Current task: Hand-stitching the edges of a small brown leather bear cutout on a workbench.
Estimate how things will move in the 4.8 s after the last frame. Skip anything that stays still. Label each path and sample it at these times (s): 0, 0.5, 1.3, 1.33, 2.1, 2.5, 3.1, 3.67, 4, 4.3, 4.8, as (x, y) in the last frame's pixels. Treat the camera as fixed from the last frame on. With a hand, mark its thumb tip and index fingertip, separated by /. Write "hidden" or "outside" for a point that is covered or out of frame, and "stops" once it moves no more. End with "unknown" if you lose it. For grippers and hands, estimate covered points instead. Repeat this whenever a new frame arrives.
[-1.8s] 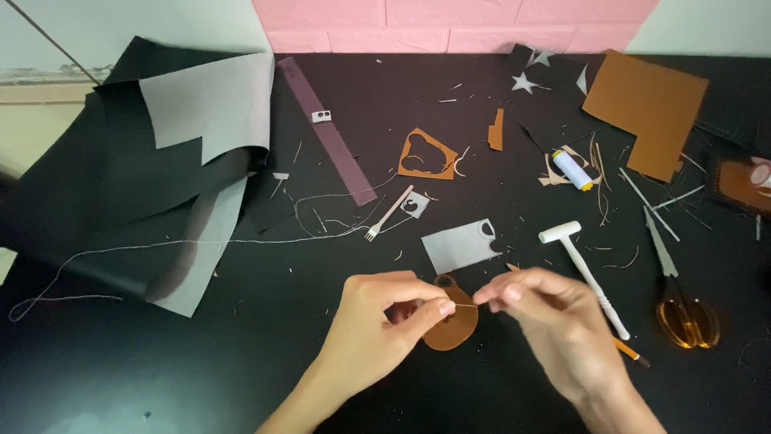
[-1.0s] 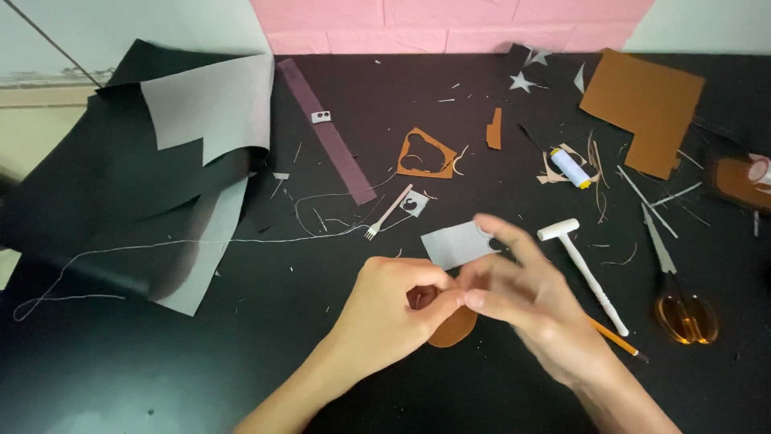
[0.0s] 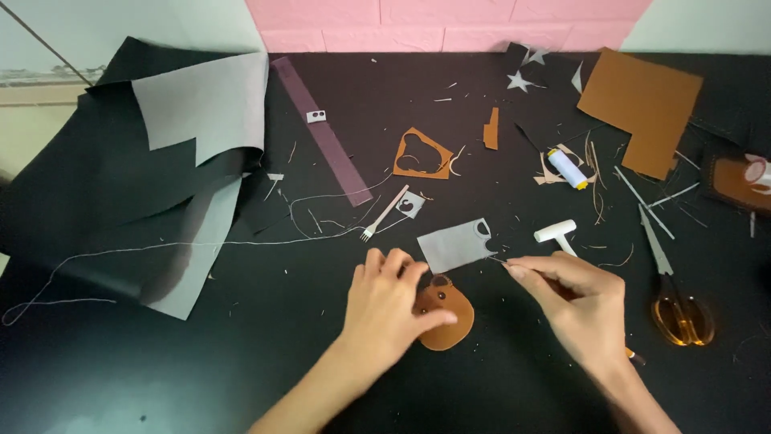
brown leather bear cutout: (443, 315) (435, 313) (427, 293) (427, 293) (455, 266) (463, 284) (457, 289) (478, 290) (483, 300) (481, 302) (452, 282)
threaded sewing needle: (501, 262) (478, 306) (469, 304) (470, 296) (489, 275) (481, 281) (468, 295) hidden hidden hidden (474, 290)
left hand: (456, 317)/(422, 270) (443, 319)/(430, 301) (444, 286)/(435, 275) (445, 287)/(435, 276) (449, 301)/(440, 300) (447, 294)/(447, 290) (441, 287)/(445, 271) (425, 275)/(427, 304) (413, 275)/(420, 296) (428, 278)/(433, 298) (426, 273)/(432, 261)
right hand: (516, 271)/(510, 259) (490, 307)/(479, 311) (478, 307)/(463, 306) (482, 301)/(467, 301) (498, 284)/(483, 276) (492, 288)/(478, 281) (476, 302)/(468, 291) (537, 328)/(519, 320) (557, 379)/(521, 319) (554, 314)/(516, 300) (485, 297)/(473, 289)

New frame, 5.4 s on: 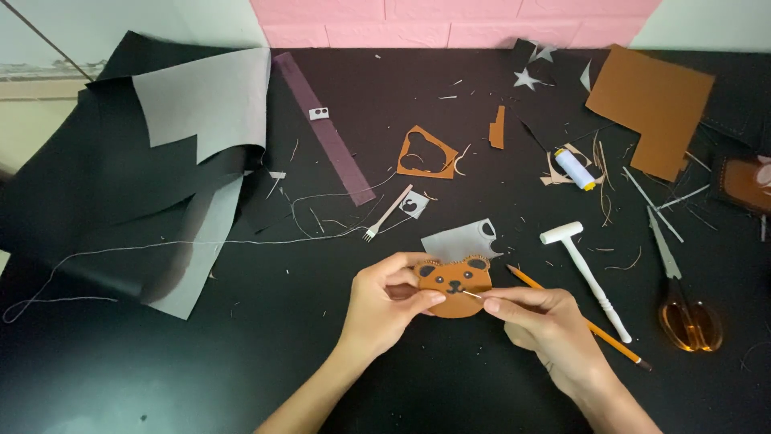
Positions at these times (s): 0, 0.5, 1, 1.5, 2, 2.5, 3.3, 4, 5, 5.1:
brown leather bear cutout: (454, 287) (455, 284) (456, 280) (451, 267) (458, 277) (454, 279) (455, 286) (455, 287) (456, 305) (452, 292)
threaded sewing needle: (475, 294) (474, 295) (478, 296) (502, 291) (474, 298) (476, 300) (468, 303) (476, 312) (470, 316) (472, 321)
left hand: (444, 296)/(441, 268) (448, 309)/(436, 256) (450, 305)/(435, 254) (451, 298)/(436, 259) (464, 317)/(425, 227) (464, 321)/(424, 232) (425, 269)/(431, 282) (418, 261)/(438, 273) (443, 300)/(444, 286) (432, 293)/(444, 282)
right hand: (489, 304)/(475, 292) (486, 302)/(474, 292) (489, 303)/(476, 292) (513, 295)/(498, 287) (486, 305)/(477, 299) (488, 306)/(478, 299) (479, 309)/(471, 298) (483, 317)/(474, 309) (483, 319)/(472, 314) (486, 325)/(474, 317)

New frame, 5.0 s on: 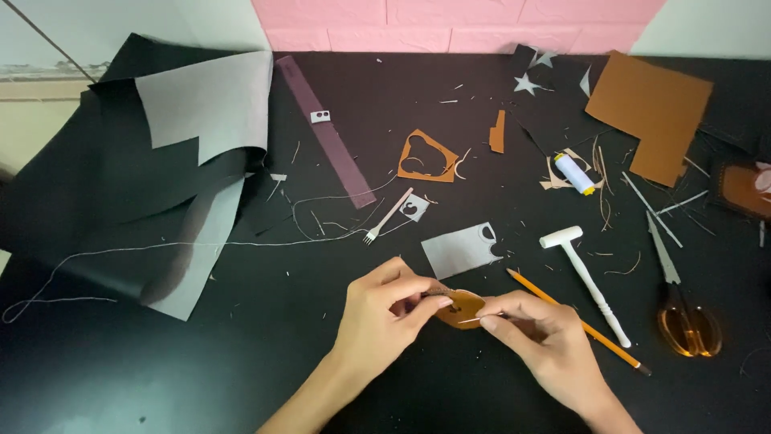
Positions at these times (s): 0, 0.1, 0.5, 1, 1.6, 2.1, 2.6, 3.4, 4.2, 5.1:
brown leather bear cutout: (459, 307) (455, 295) (478, 317) (459, 330) (462, 344) (466, 351) (465, 355) (465, 370) (468, 376) (468, 377)
threaded sewing needle: (472, 319) (474, 324) (496, 315) (489, 304) (491, 316) (496, 320) (496, 325) (501, 339) (502, 343) (502, 346)
left hand: (446, 303)/(447, 289) (435, 295)/(447, 284) (462, 308)/(457, 300) (458, 309)/(463, 291) (469, 315)/(475, 312) (475, 319)/(477, 325) (479, 322)/(470, 343) (484, 336)/(483, 344) (488, 344)/(473, 363) (488, 343)/(486, 354)
right hand: (485, 322)/(475, 317) (488, 328)/(476, 319) (511, 318)/(497, 309) (499, 311)/(484, 307) (507, 323)/(494, 310) (510, 324)/(504, 310) (509, 329)/(505, 312) (513, 332)/(505, 328) (514, 338)/(507, 332) (514, 343)/(507, 337)

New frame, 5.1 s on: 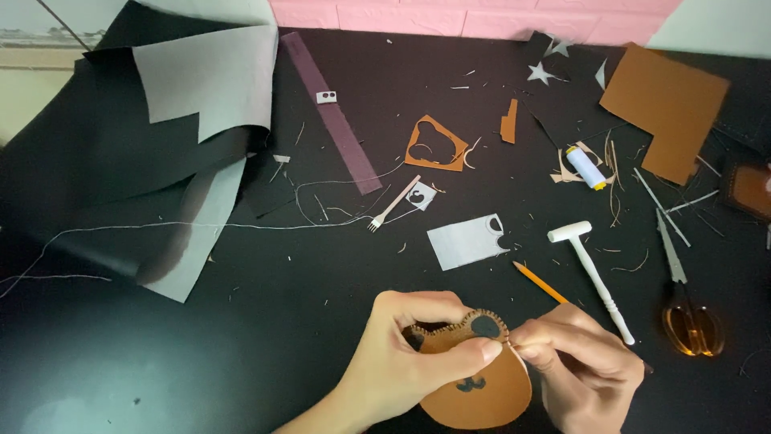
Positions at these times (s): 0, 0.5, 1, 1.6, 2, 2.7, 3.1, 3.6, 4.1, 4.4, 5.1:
brown leather bear cutout: (475, 375) (479, 382) (472, 370) (472, 363) (466, 352) (465, 345) (463, 342) (472, 370) (478, 335) (479, 310) (495, 315)
threaded sewing needle: (508, 344) (513, 349) (505, 343) (504, 331) (482, 318) (579, 264) (634, 232) (640, 232) (560, 277) (599, 260) (649, 218)
left hand: (497, 341)/(493, 352) (501, 349)/(481, 371) (495, 338)/(487, 353) (494, 334)/(478, 347) (479, 319)/(473, 342) (485, 317)/(479, 325) (477, 314)/(477, 312) (492, 348)/(492, 348) (485, 309)/(490, 303) (469, 300)/(486, 280) (492, 326)/(500, 307)
right hand: (521, 341)/(513, 335) (519, 343)/(514, 340) (508, 342)/(503, 341) (512, 340)/(503, 327) (497, 313)/(490, 315) (565, 292)/(537, 297) (629, 271)/(608, 233) (598, 257)/(587, 280) (530, 297)/(516, 321) (563, 284)/(547, 284) (603, 243)/(598, 241)

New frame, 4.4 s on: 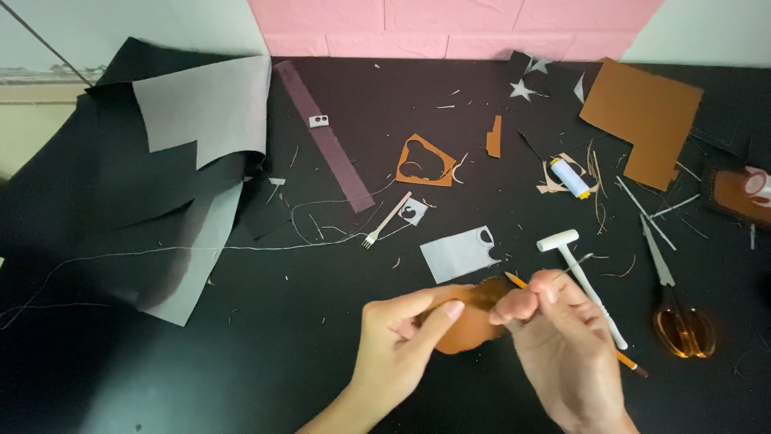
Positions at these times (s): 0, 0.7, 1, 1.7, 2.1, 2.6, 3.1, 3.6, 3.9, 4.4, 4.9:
brown leather bear cutout: (467, 317) (485, 322) (463, 326) (481, 345) (476, 346) (478, 341) (478, 334) (467, 325) (465, 320) (471, 333) (467, 346)
threaded sewing needle: (576, 264) (622, 222) (549, 235) (541, 234) (534, 238) (527, 248) (540, 256) (579, 241) (604, 228) (616, 222) (533, 285)
left hand: (457, 308)/(473, 288) (483, 333)/(489, 314) (491, 360)/(487, 339) (492, 333)/(489, 326) (488, 319)/(492, 325) (481, 311)/(480, 317) (491, 326)/(483, 324) (479, 337)/(476, 297) (482, 330)/(470, 294) (479, 311)/(480, 305) (478, 324)/(477, 320)
right hand: (545, 289)/(529, 289) (583, 248)/(577, 246) (539, 252)/(527, 254) (533, 251)/(517, 254) (525, 257)/(508, 258) (527, 262)/(506, 268) (539, 272)/(518, 276) (571, 261)/(551, 263) (590, 249)/(570, 254) (610, 248)/(590, 238) (559, 301)/(534, 289)

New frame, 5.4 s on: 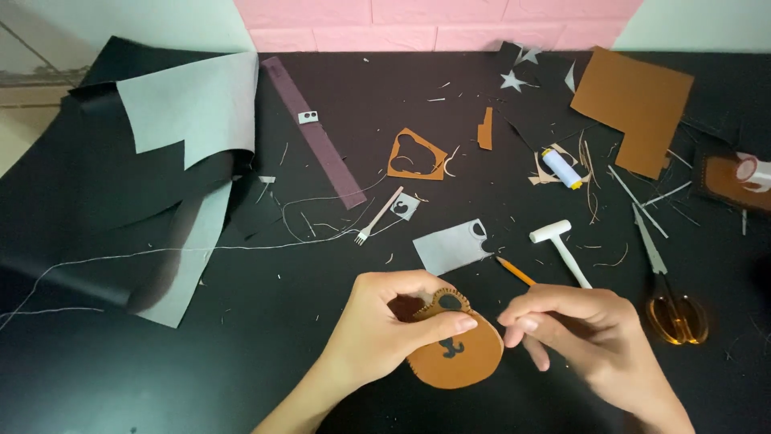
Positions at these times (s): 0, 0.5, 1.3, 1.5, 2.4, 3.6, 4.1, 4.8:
brown leather bear cutout: (455, 342) (454, 329) (446, 366) (447, 374) (451, 383) (451, 390) stops
threaded sewing needle: (508, 321) (522, 317) (546, 310) (511, 345) (495, 355) (495, 366) (499, 371) (496, 363)
left hand: (468, 319)/(468, 312) (457, 306)/(461, 298) (471, 342)/(470, 350) (471, 350)/(474, 349) (476, 360)/(475, 360) (483, 375)/(486, 371) (484, 375)/(488, 368) (487, 372)/(483, 374)
right hand: (525, 318)/(501, 317) (506, 315)/(479, 321) (592, 297)/(556, 307) (560, 325)/(527, 325) (531, 336)/(501, 346) (524, 376)/(496, 360) (543, 361)/(495, 364) (526, 342)/(492, 357)

